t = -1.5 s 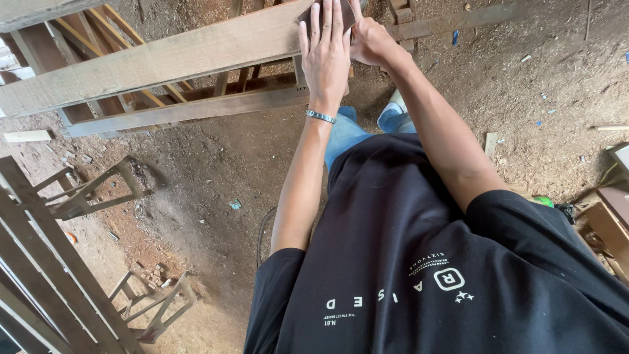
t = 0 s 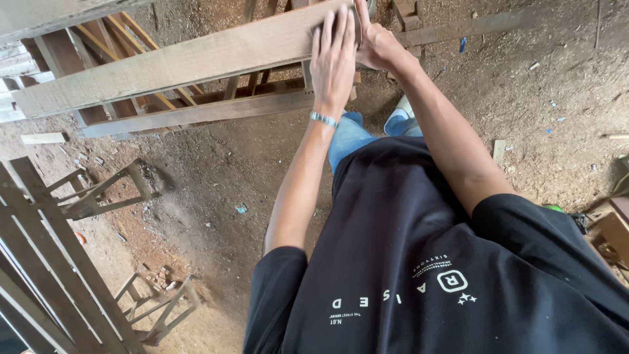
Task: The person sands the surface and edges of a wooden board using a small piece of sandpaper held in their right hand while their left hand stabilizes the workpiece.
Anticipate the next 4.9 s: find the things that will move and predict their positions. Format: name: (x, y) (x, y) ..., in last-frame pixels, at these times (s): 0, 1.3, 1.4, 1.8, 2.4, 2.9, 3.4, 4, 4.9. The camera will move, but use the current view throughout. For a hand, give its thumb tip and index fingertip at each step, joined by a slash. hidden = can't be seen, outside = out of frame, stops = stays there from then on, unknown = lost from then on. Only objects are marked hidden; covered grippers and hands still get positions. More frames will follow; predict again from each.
small dark sandpaper piece: (334, 31) (341, 39) (340, 18) (339, 44) (331, 28) (333, 32) (342, 57) (321, 20) (338, 37)
left hand: (348, 43)/(349, 10) (354, 51)/(352, 18) (356, 33)/(349, 2) (351, 57)/(351, 30) (358, 37)/(345, 10) (358, 43)/(354, 17) (367, 70)/(361, 45) (337, 35)/(330, 13) (355, 46)/(353, 23)

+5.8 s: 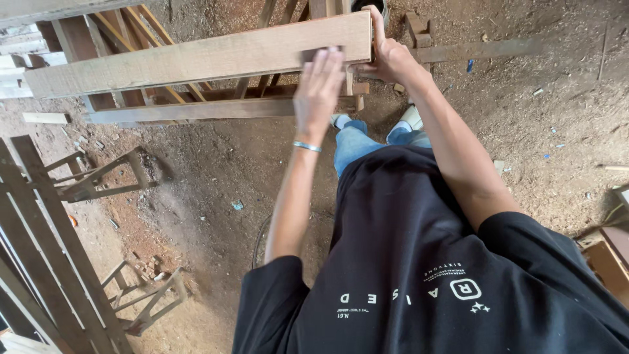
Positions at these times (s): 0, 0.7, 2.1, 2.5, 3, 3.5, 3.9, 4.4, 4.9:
small dark sandpaper piece: (320, 58) (244, 56) (326, 38) (310, 41) (327, 40) (344, 26) (355, 30) (351, 38) (351, 52)
left hand: (332, 70)/(332, 48) (280, 45)/(261, 26) (354, 53)/(351, 29) (339, 53)/(336, 30) (353, 49)/(353, 24) (365, 43)/(368, 19) (378, 43)/(378, 19) (375, 53)/(373, 28) (368, 65)/(369, 42)
right hand: (359, 68)/(379, 6) (354, 71)/(365, 7) (362, 70)/(387, 16) (361, 72)/(388, 13) (361, 75)/(382, 15) (364, 70)/(386, 10) (371, 66)/(383, 32) (369, 64)/(388, 8) (368, 66)/(388, 13)

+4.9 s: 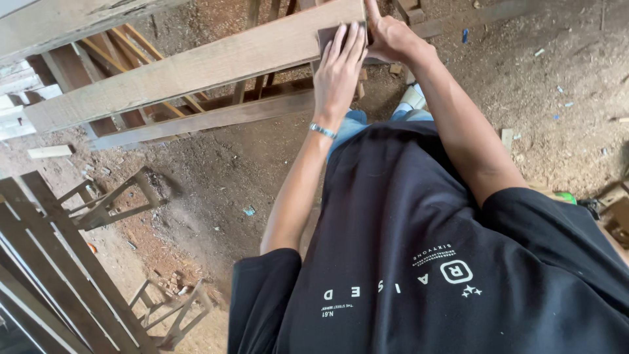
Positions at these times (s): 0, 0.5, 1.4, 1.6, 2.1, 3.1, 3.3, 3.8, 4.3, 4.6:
small dark sandpaper piece: (339, 38) (335, 33) (321, 39) (327, 12) (273, 56) (275, 18) (269, 17) (276, 30) stops
putty knife with black and orange handle: hidden hidden hidden hidden hidden hidden outside (405, 48) (332, 57) (345, 56)
left hand: (359, 50)/(356, 26) (357, 47)/(355, 22) (345, 54)/(341, 28) (358, 26)/(351, 1) (289, 70)/(281, 49) (283, 30)/(277, 4) (272, 29)/(270, 4) (294, 47)/(295, 23) stops
right hand: (359, 50)/outside (358, 53)/outside (353, 56)/outside (354, 53)/outside (396, 38)/(402, 13) unknown

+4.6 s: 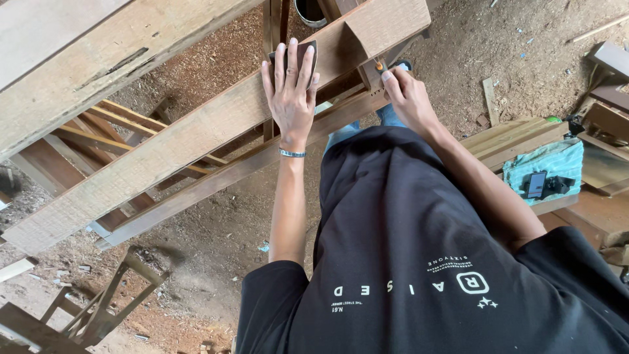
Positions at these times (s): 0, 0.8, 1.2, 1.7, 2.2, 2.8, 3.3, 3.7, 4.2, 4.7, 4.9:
small dark sandpaper piece: (294, 59) (292, 59) (284, 61) (285, 74) (270, 188) (261, 93) (174, 158) (209, 158) (200, 149) (187, 168) (143, 185)
putty knife with black and orange handle: (378, 65) (453, 42) (361, 56) hidden hidden hidden hidden (148, 186) stops
left hand: (317, 72)/(311, 46) (316, 71)/(311, 46) (313, 71)/(305, 46) (311, 88)/(302, 66) (284, 187)/(265, 180) (285, 92)/(272, 78) (199, 146)/(180, 138) (230, 164)/(213, 151) (220, 153)/(202, 142) (206, 169)/(187, 159) (162, 179)/(148, 173)
right hand: (386, 74)/(385, 83) (458, 47)/(452, 59) (397, 62)/(401, 59) unknown

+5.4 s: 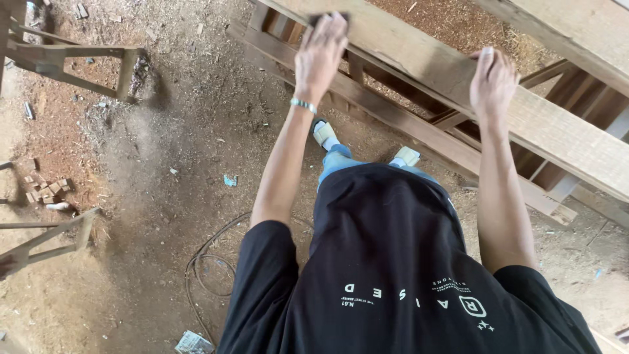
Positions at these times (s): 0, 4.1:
small dark sandpaper piece: (329, 24) (296, 37)
left hand: (349, 38)/(350, 21) (311, 54)/(316, 33)
right hand: (491, 50)/(475, 60) (459, 102)/(476, 98)

